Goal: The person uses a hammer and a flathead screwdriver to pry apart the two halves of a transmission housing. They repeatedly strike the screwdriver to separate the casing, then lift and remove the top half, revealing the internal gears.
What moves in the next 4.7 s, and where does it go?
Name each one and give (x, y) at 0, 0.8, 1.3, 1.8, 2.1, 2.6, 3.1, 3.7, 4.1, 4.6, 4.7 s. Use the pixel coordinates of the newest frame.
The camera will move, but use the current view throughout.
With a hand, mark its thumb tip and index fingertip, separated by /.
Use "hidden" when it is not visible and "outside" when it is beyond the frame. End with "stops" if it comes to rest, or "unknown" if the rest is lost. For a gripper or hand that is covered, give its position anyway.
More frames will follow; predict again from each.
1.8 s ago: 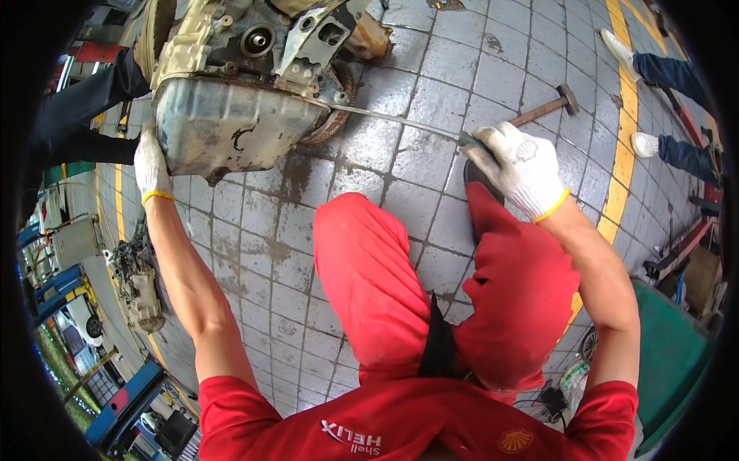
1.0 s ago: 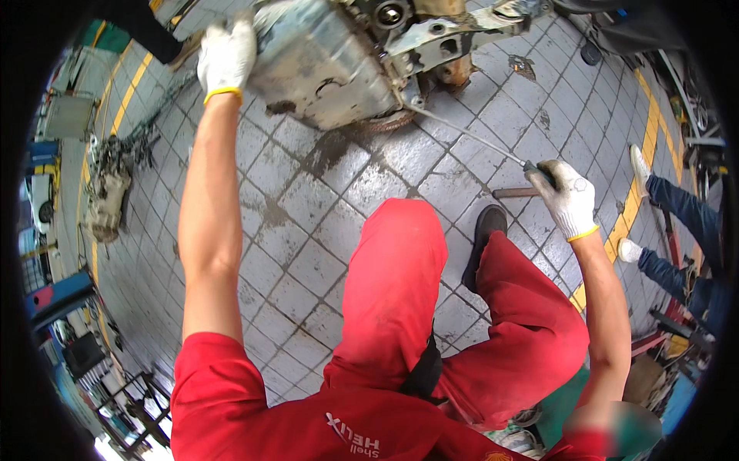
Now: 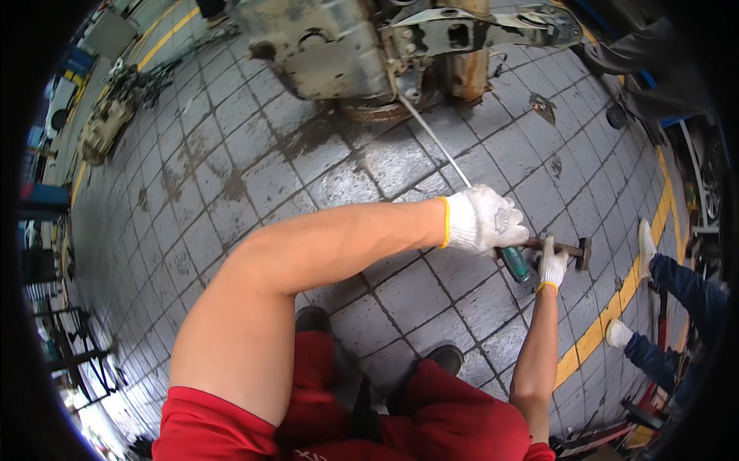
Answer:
long green-handled screwdriver: (464, 181) (447, 174) (465, 179) (480, 171) (482, 169) (465, 171) (467, 172) (476, 178) (469, 179) (463, 177) (462, 185)
wooden-handled sledgehammer: (550, 247) (532, 305) (565, 331) (532, 322) (519, 311) (538, 320) (547, 342) (513, 327) (515, 323) (535, 327) (562, 372)
left hand: (494, 253)/(507, 235) (486, 240)/(486, 226) (509, 233)/(495, 214) (517, 209)/(515, 197) (527, 206)/(516, 196) (492, 213)/(517, 204) (500, 216)/(510, 208) (513, 222)/(511, 214) (500, 223)/(510, 216) (500, 219)/(496, 209) (502, 222)/(497, 212)
right hand: (547, 231)/(552, 246) (548, 294)/(536, 299) (564, 329)/(548, 319) (534, 338)/(509, 315) (523, 322)/(497, 308) (528, 318)/(516, 321) (550, 338)/(527, 339) (514, 324)/(488, 329) (520, 317)/(504, 326) (533, 314)/(517, 325) (570, 348)/(549, 353)

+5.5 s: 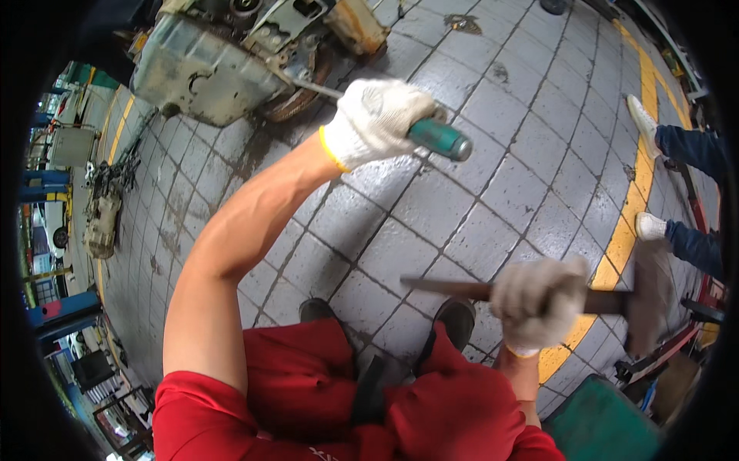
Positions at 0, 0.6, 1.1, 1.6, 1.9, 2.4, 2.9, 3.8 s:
long green-handled screwdriver: (374, 111) (376, 86) (385, 89) (375, 85) (374, 81) (379, 93) (362, 86) (393, 73)
wooden-handled sledgehammer: (561, 300) (509, 196) (583, 230) (538, 185) (511, 179) (538, 223) (521, 227) (521, 227)
left hand: (432, 129)/(422, 119) (432, 102)/(433, 91) (432, 100)/(437, 90) (430, 95)/(424, 83) (419, 91)/(416, 78) (438, 111)/(434, 99) (428, 106)/(423, 89) (181, 30)/(167, 29)
right hand: (552, 271)/(532, 291) (488, 185)/(483, 213) (565, 187)/(545, 196) (507, 174)/(498, 195) (485, 172)/(494, 196) (526, 200)/(531, 211) (443, 114)/(452, 68) (459, 87)/(473, 77)

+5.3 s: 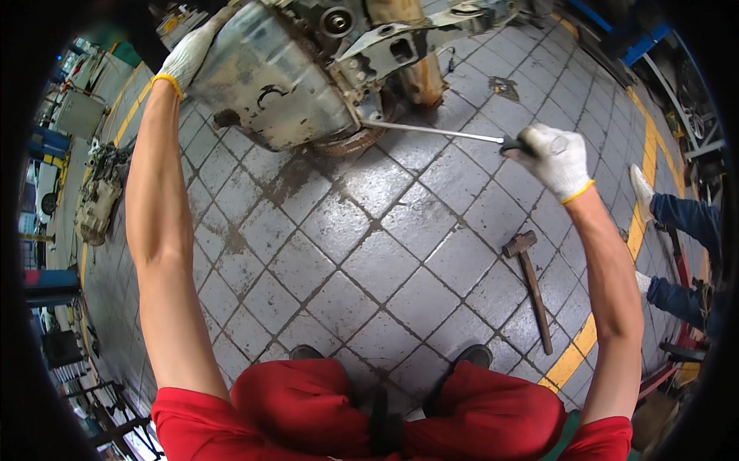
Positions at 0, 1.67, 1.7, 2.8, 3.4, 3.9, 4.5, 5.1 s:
long green-handled screwdriver: (460, 135) (445, 148) (451, 149) (450, 144) (463, 166) (434, 196) (357, 195) (323, 196)
left hand: (219, 16)/(231, 12) (205, 22)/(212, 26) (208, 20)/(215, 23) (196, 25)/(209, 21) (316, 256)/(302, 237) (320, 318)/(314, 314) (212, 305)/(208, 304) (225, 333)/(220, 326)
right hand: (507, 155)/(525, 146) (482, 171)/(509, 166) (483, 171)/(511, 167) (496, 164)/(517, 151) (508, 202)/(524, 200) (486, 220)/(497, 213) (361, 204)/(367, 188) (295, 199)/(302, 187)

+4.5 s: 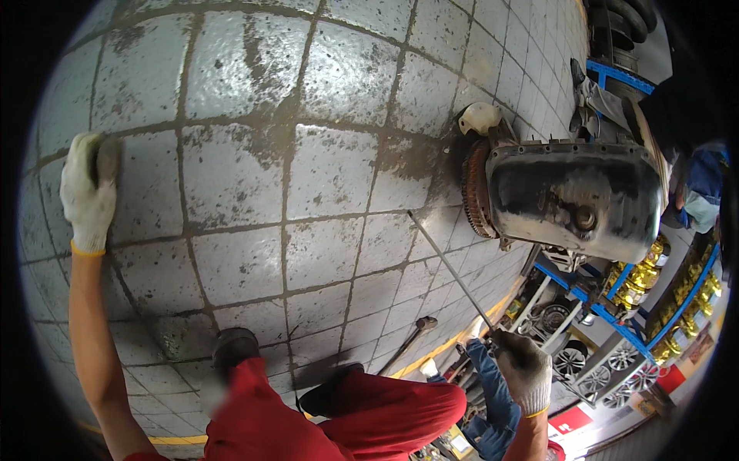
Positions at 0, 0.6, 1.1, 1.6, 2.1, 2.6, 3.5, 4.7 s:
long green-handled screwdriver: (464, 288) (473, 291) (481, 283) (477, 293) (459, 321) (476, 322) (492, 319) (482, 299)
left hand: (101, 149)/(95, 140) (86, 196)/(85, 176) unknown
right hand: (501, 352)/(503, 337) (514, 348)/(514, 334) (529, 344)/(529, 331) (505, 339)/(508, 328) (460, 348)/(468, 332) (440, 365)/(454, 357) (457, 356)/(473, 352) (441, 331)/(448, 329)

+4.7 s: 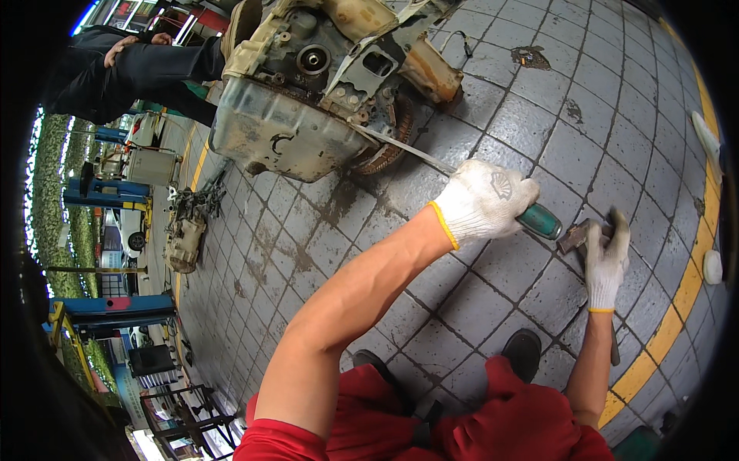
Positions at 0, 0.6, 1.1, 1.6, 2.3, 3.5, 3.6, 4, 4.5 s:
long green-handled screwdriver: (453, 173) (457, 176) (458, 168) (443, 160) (423, 135) (418, 115) (419, 120) (417, 115) (413, 114)
wooden-handled sledgehammer: (600, 274) (590, 274) (598, 279) (568, 290) (571, 310) (653, 332) (636, 319) (617, 285) (678, 310)
left hand: (521, 214)/(517, 199) (516, 216)/(514, 202) (520, 211)/(515, 194) (508, 202)/(506, 185) (505, 171)/(495, 150) (503, 142)/(494, 122) (507, 146)/(496, 127) (504, 139)/(492, 119) (502, 138)/(491, 118)
right hand: (598, 227)/(615, 211) (580, 270)/(590, 258) (635, 257)/(613, 263) (582, 266)/(563, 284) (616, 327)/(557, 291) unknown

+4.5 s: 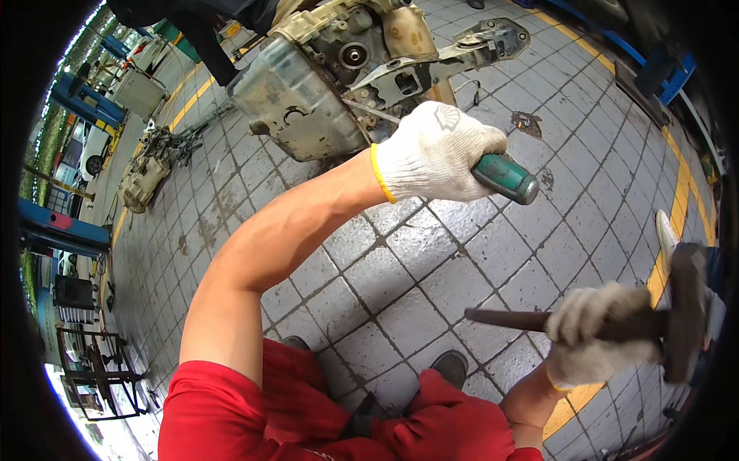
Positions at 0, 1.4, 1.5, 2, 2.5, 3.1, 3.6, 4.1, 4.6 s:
long green-handled screwdriver: (432, 137) (425, 129) (432, 129) (428, 130) (428, 128) (426, 125) (421, 116) (443, 113) (455, 105)
wooden-handled sledgehammer: (606, 326) (568, 251) (611, 298) (559, 240) (608, 281) (524, 307) (513, 322) stops
left hand: (492, 179)/(489, 162) (492, 164)/(482, 144) (497, 163)/(488, 144) (491, 161)/(481, 142) (486, 163)/(480, 142) (483, 160)/(480, 137) (491, 153)/(485, 130) (283, 21)/(277, 15) (307, 24)/(291, 26)
right hand: (651, 347)/(605, 313) (607, 232)/(562, 258) (645, 265)/(604, 279) (592, 221)/(545, 255) (645, 268)/(592, 271) (519, 287)/(524, 297) (500, 173)/(525, 117) (507, 142)/(525, 134) (522, 119)/(534, 110)

